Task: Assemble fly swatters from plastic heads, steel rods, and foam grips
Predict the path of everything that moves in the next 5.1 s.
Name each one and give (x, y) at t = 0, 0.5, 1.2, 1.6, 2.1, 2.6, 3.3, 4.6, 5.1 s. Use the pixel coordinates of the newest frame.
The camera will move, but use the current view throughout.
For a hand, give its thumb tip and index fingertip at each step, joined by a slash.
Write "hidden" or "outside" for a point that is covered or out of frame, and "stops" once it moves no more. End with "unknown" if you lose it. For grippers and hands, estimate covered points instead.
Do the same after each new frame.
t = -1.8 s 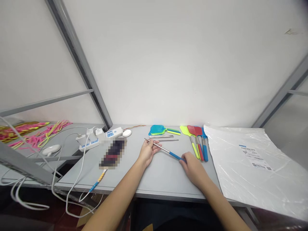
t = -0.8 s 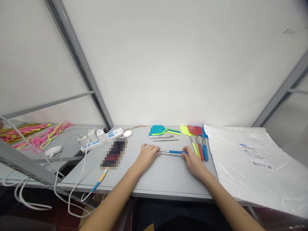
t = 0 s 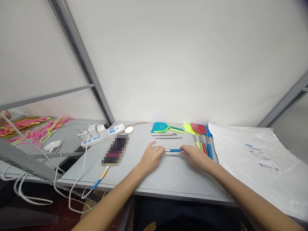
steel telescopic rod with blue foam grip: (172, 151) (173, 150) (173, 147) (170, 146) (168, 143) (166, 140) stops
left hand: (162, 152)/(165, 155) (163, 152)/(168, 154) (160, 148)/(164, 149) (159, 147)/(163, 148) (161, 142)/(162, 143) (162, 149)/(162, 142) unknown
right hand: (182, 151)/(181, 155) (182, 151)/(181, 154) (187, 144)/(185, 147) (184, 144)/(184, 152) (179, 143)/(179, 143) (178, 159)/(179, 149) unknown

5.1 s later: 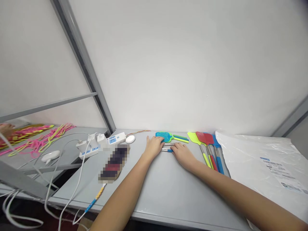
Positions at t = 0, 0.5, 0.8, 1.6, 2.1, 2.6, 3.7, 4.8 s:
steel telescopic rod with blue foam grip: (169, 151) (170, 151) (169, 151) (191, 156) (189, 153) (175, 175) (179, 171) (182, 131)
left hand: (164, 142)/(165, 141) (163, 140)/(165, 140) (171, 134)/(171, 130) (166, 140)/(168, 137) (164, 140)/(162, 134) (165, 142)/(164, 136) (162, 144)/(165, 139) (162, 133)/(164, 130)
right hand: (174, 151)/(172, 150) (177, 151)/(173, 151) (178, 151)/(173, 151) (198, 153)/(194, 153) (196, 154)/(193, 154) (177, 174)/(181, 172) (185, 171)/(182, 169) (186, 132)/(183, 132)

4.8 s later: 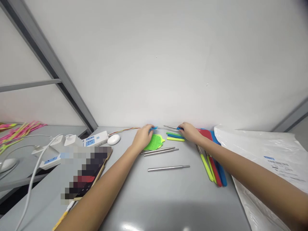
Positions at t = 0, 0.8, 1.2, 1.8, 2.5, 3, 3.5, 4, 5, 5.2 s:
steel telescopic rod with blue foam grip: (177, 128) (178, 139) (173, 182) (179, 165) (186, 164) (187, 166) (186, 168) (185, 168) (189, 155) (190, 156)
blue plastic swatter head: (150, 130) (149, 140) (150, 130) (163, 148) (151, 192) (147, 190) (147, 190) (149, 192) (151, 151) (152, 153)
left hand: (152, 132)/(155, 128) (149, 143)/(155, 138) (148, 139)/(155, 126) (161, 149)/(163, 141) (165, 181)/(166, 178) (165, 171)/(163, 176) (166, 174)/(164, 176) (166, 175)/(161, 179) (147, 133)/(149, 138) (152, 136)/(153, 142)
right hand: (181, 130)/(178, 130) (182, 139)/(179, 141) (180, 182)/(175, 180) (183, 169)/(179, 167) (184, 163)/(194, 169) (185, 163)/(196, 170) (185, 166)/(196, 171) (184, 168)/(195, 168) (190, 157)/(196, 159) (190, 157)/(195, 160)

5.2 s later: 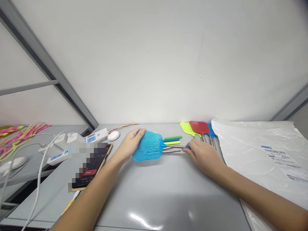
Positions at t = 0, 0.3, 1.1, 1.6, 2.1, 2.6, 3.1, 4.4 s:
steel telescopic rod with blue foam grip: (185, 148) (184, 149) (181, 152) (166, 155) (167, 157) (169, 150) (167, 151) (159, 144)
blue plastic swatter head: (148, 146) (149, 147) (146, 133) (140, 126) (142, 127) (150, 121) (143, 121) (131, 121)
left hand: (146, 130)/(148, 136) (148, 130)/(149, 136) (159, 142)/(163, 146) (147, 131)/(149, 137) (151, 133)/(156, 140) (163, 141)/(170, 146) (160, 139)/(163, 144) (145, 128)/(150, 130)
right hand: (184, 148)/(190, 151) (184, 150)/(191, 152) (180, 154)/(185, 160) (173, 168)/(177, 177) (174, 168)/(177, 178) (173, 162)/(174, 171) (174, 163)/(173, 170) (177, 154)/(176, 164)

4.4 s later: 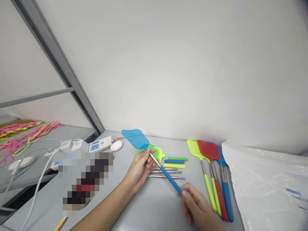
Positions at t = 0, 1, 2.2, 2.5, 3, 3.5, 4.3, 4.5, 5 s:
steel telescopic rod with blue foam grip: (163, 170) (162, 171) (163, 174) (161, 172) (155, 169) (161, 174) (159, 178) (154, 180) (169, 171)
blue plastic swatter head: (136, 139) (130, 135) (119, 121) (113, 122) (105, 115) (109, 120) (100, 123) (81, 122) (90, 128)
left hand: (149, 149)/(155, 151) (140, 145)/(146, 149) (148, 152)/(155, 157) (146, 152)/(152, 157) (139, 146)/(145, 149) (139, 147)/(144, 151) (136, 148)/(141, 155) (121, 142)/(126, 149) (149, 155)/(156, 161)
right hand: (182, 188)/(180, 198) (178, 188)/(176, 196) (180, 195)/(178, 207) (180, 195)/(181, 207) (177, 201)/(182, 212) (176, 195)/(182, 206) (178, 200)/(189, 215) (178, 206)/(191, 221) (194, 195)/(201, 201)

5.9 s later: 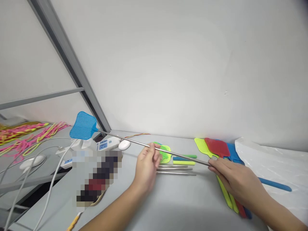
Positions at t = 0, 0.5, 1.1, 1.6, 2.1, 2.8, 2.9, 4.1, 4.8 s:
steel telescopic rod with blue foam grip: (190, 159) (190, 167) (192, 159) (186, 161) (177, 155) (167, 145) (168, 145) (179, 141) (180, 148)
blue plastic swatter head: (84, 126) (76, 137) (85, 126) (80, 128) (82, 117) hidden hidden (75, 114) (71, 128)
left hand: (154, 144)/(160, 148) (173, 156)/(182, 163) (144, 139)/(151, 144) (173, 155)/(179, 156) (163, 148)/(169, 160) (143, 135)/(149, 136) (151, 138)/(156, 139) (141, 133)/(149, 132) (147, 139)/(152, 137)
right hand: (213, 169)/(208, 166) (209, 172)/(208, 171) (212, 166)/(221, 173) (208, 169)/(214, 175) (210, 166)/(219, 174) (216, 160)/(227, 167) (215, 161)/(225, 167) (226, 156)/(237, 165) (221, 158)/(231, 164)

